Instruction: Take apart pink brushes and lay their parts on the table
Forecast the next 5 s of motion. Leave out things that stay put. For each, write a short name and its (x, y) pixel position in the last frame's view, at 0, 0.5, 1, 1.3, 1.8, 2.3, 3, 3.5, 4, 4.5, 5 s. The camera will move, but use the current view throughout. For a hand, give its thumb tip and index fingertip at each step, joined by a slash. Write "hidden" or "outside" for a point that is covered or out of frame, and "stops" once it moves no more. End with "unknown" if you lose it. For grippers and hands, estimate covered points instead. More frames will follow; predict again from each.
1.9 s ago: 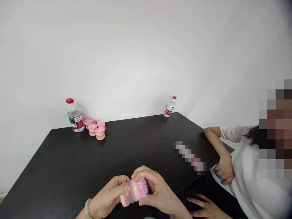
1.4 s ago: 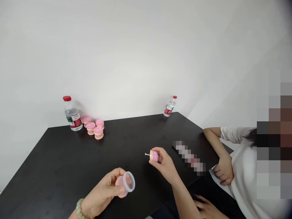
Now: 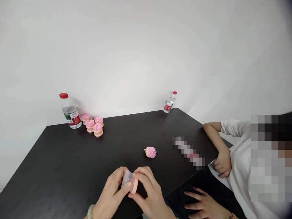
clear plastic brush body: (128, 180) (129, 180) (130, 181) (129, 174) (127, 173) (130, 164) (136, 154) (137, 155) (139, 153) stops
peach round brush cap: (135, 186) (137, 183) (137, 186) (145, 180) (141, 162) (141, 155) (146, 154) stops
left hand: (133, 180)/(130, 183) (135, 180)/(130, 185) (133, 173)/(127, 187) (133, 175)/(131, 173) (128, 175)/(131, 166) (129, 168)/(134, 158) (133, 157)/(138, 148) (133, 158)/(140, 149) (135, 159)/(141, 145) (133, 162)/(138, 145) (99, 129)/(92, 122)
right hand: (130, 191)/(131, 177) (131, 194)/(132, 176) (136, 192)/(135, 176) (146, 186)/(143, 173) (143, 167)/(138, 160) (142, 158)/(141, 159) (148, 156)/(146, 155) (143, 146)/(145, 151) (149, 147)/(148, 139) (155, 155)/(150, 142) unknown

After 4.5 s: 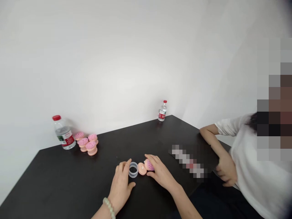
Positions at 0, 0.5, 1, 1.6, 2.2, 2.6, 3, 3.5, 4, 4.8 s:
pink bristled brush head: (91, 147) (91, 147) (94, 165) (100, 203) (97, 206) (98, 204) (98, 203) (99, 201) (95, 200) (91, 194)
clear plastic brush body: hidden hidden (97, 168) (109, 198) (107, 202) (108, 201) (109, 201) (110, 200) (106, 201) (100, 194)
peach round brush cap: (93, 152) (94, 152) (103, 168) (118, 196) (115, 201) (115, 201) (115, 201) (115, 201) (116, 206) (113, 188)
left hand: (129, 181)/(132, 161) (93, 147)/(86, 141) (98, 164)/(93, 159) (108, 204)/(106, 194) (107, 209)/(104, 196) unknown

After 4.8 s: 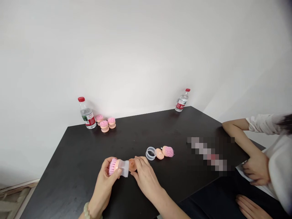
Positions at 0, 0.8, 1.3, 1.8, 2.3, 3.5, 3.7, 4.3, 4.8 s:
pink bristled brush head: (115, 167) (122, 171) (128, 177) (137, 179) (140, 187) (140, 185) (139, 188) (138, 195) (146, 176)
clear plastic brush body: (124, 168) (129, 179) (130, 187) (127, 181) (127, 187) (129, 186) (127, 187) (124, 195) (118, 172)
left hand: (120, 166)/(117, 160) (128, 179)/(125, 159) (134, 190)/(124, 170) (134, 187)/(129, 178) (136, 201)/(130, 183) (138, 197)/(130, 183) (137, 201)/(130, 183) (130, 212)/(125, 188) (121, 181)/(122, 166)
right hand: (136, 173)/(130, 163) (130, 183)/(127, 167) (126, 192)/(128, 167) (132, 185)/(130, 171) (130, 211)/(132, 177) (132, 198)/(132, 182) (135, 204)/(131, 179) (137, 207)/(132, 192) (145, 184)/(140, 167)

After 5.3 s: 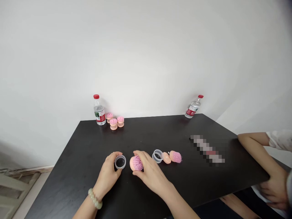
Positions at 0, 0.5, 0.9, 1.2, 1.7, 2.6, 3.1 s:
pink bristled brush head: (136, 164) (131, 160) (128, 161) (128, 160) stops
right hand: (138, 172)/(133, 153) (131, 165)/(126, 157) (131, 165)/(122, 152) (133, 166)/(122, 151) (139, 167)/(134, 149) (141, 164)/(139, 161) (143, 169)/(139, 159)

